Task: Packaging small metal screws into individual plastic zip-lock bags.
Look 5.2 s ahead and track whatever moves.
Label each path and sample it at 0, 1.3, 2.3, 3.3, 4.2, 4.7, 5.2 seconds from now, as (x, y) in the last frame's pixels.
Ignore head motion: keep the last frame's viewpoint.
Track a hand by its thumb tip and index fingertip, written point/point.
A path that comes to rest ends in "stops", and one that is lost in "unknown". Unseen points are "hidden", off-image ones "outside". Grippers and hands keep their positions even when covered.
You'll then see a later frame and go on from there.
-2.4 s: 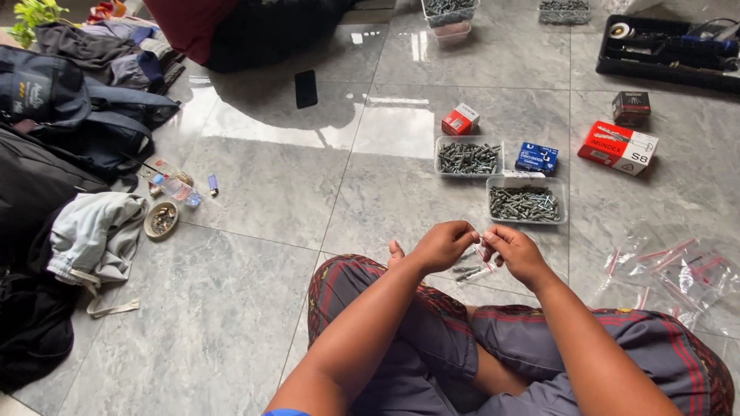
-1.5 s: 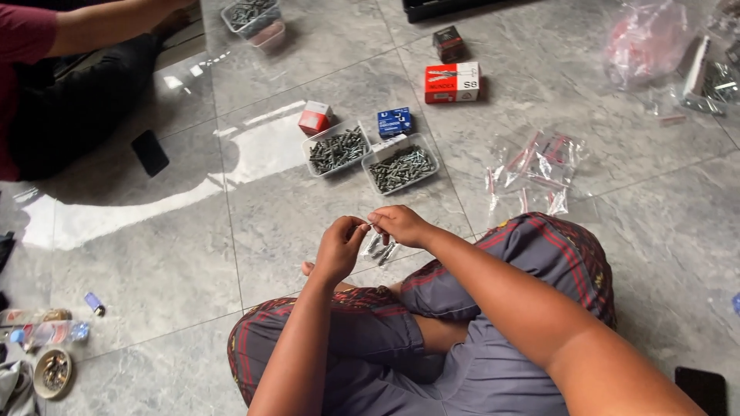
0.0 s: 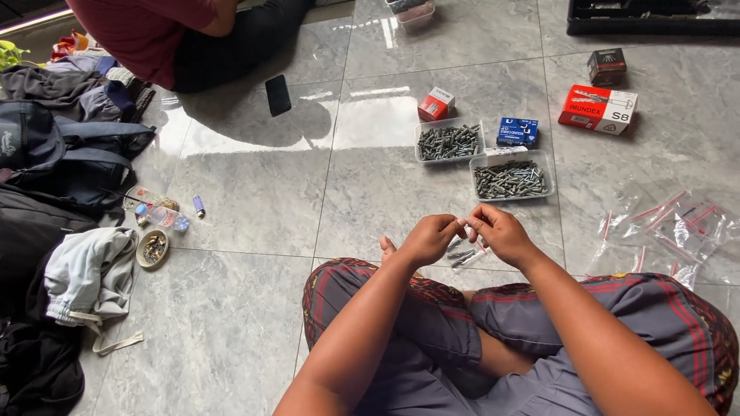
left hand: (460, 222)/(462, 238) (452, 231)/(453, 237) (455, 216)/(460, 235) (456, 209)/(461, 228) (462, 223)/(459, 218) stops
right hand: (467, 220)/(469, 231) (460, 225)/(464, 243) (462, 212)/(464, 220) (465, 208)/(468, 218) (468, 201)/(475, 227) stops

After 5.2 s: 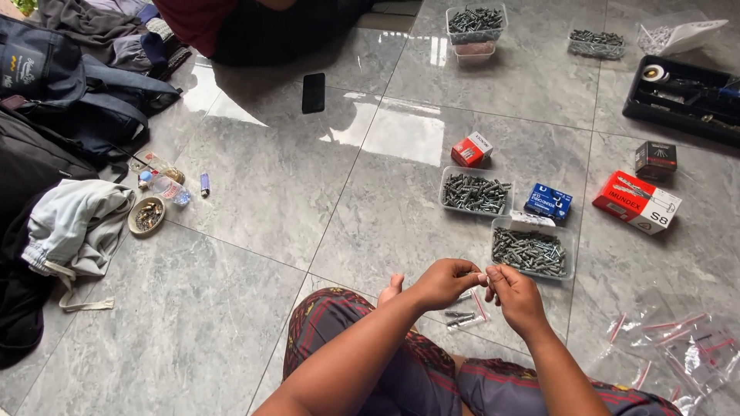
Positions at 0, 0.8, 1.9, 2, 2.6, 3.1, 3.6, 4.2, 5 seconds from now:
left hand: (480, 280)/(481, 283) (482, 277)/(482, 285) (491, 278)/(484, 296) (492, 270)/(475, 292) (487, 267)/(472, 291) (484, 270)/(470, 291) (490, 279)/(475, 302) (498, 282)/(475, 293) (487, 271)/(468, 295)
right hand: (490, 266)/(489, 292) (493, 270)/(488, 281) (506, 273)/(493, 286) (505, 277)/(496, 290) (500, 274)/(496, 290) (498, 275)/(496, 294) (498, 278)/(496, 298) (492, 279)/(490, 290) (492, 275)/(489, 294)

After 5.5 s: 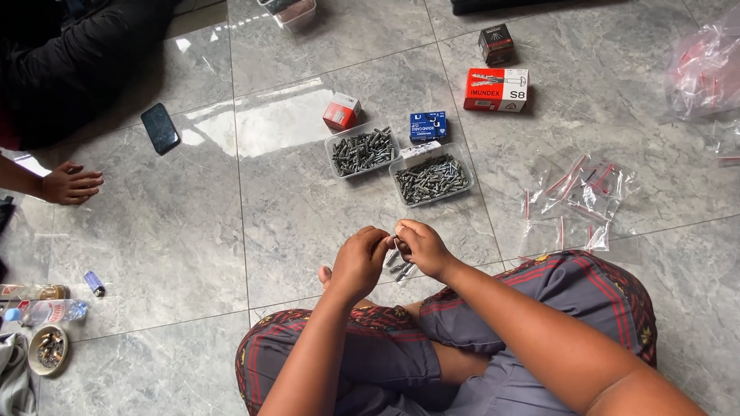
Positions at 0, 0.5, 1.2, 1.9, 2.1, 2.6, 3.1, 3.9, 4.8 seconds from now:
left hand: (391, 240)/(389, 250) (392, 247)/(393, 249) (388, 235)/(389, 263) (395, 241)/(392, 250) (387, 236)/(393, 263) (387, 234)/(391, 265) (385, 230)/(384, 265) (399, 234)/(397, 244) (391, 253)/(389, 261)

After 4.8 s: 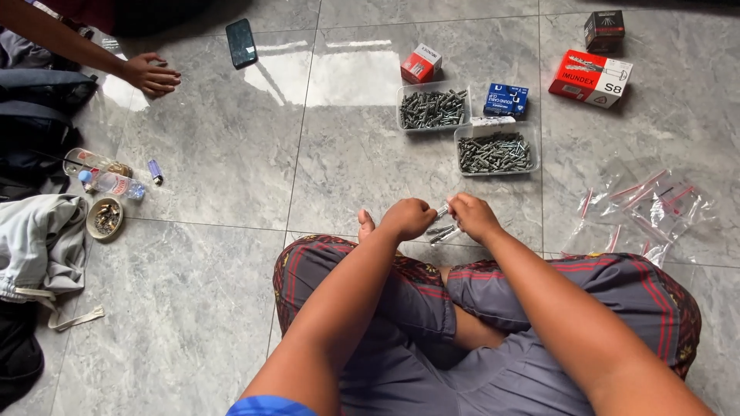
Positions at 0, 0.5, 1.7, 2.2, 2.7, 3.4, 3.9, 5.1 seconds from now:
small thin metal screw: (443, 210) (441, 203) (440, 201) (435, 198) (436, 199) (436, 199) (432, 197) (434, 206)
left hand: (432, 213)/(427, 222) (436, 201)/(432, 211) (440, 203)/(435, 209) (440, 207)/(437, 205) (439, 204)/(437, 203) (439, 203)/(436, 202) (437, 203)/(435, 204) (429, 209)/(427, 216)
right hand: (451, 202)/(450, 215) (446, 199)/(447, 214) (444, 196)/(447, 209) (446, 196)/(448, 211) (447, 191)/(450, 210) (448, 194)/(447, 207) (457, 182)/(458, 194) (640, 272)/(614, 274)

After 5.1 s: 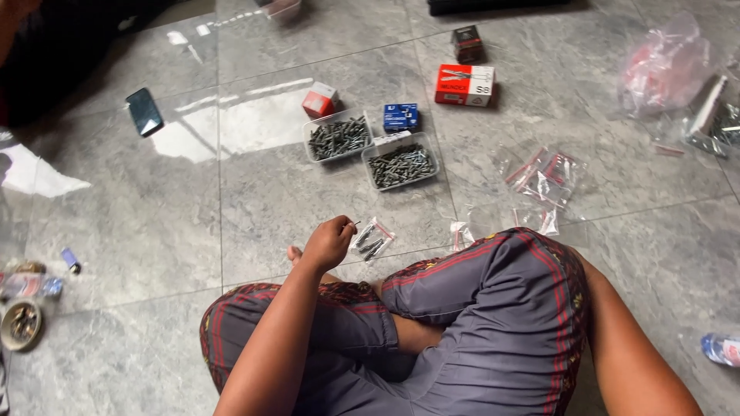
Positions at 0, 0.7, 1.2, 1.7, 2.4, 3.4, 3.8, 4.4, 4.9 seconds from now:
small thin metal screw: (355, 223) (354, 227) (354, 235) (357, 239) (366, 222) (367, 225) (366, 220) (358, 217) (365, 223)
left hand: (351, 227)/(352, 234) (352, 228)/(353, 234) (351, 233)/(352, 241) (355, 243)/(357, 244) (359, 231)/(360, 237) stops
right hand: (550, 239)/(532, 246) (618, 173)/(615, 173) unknown

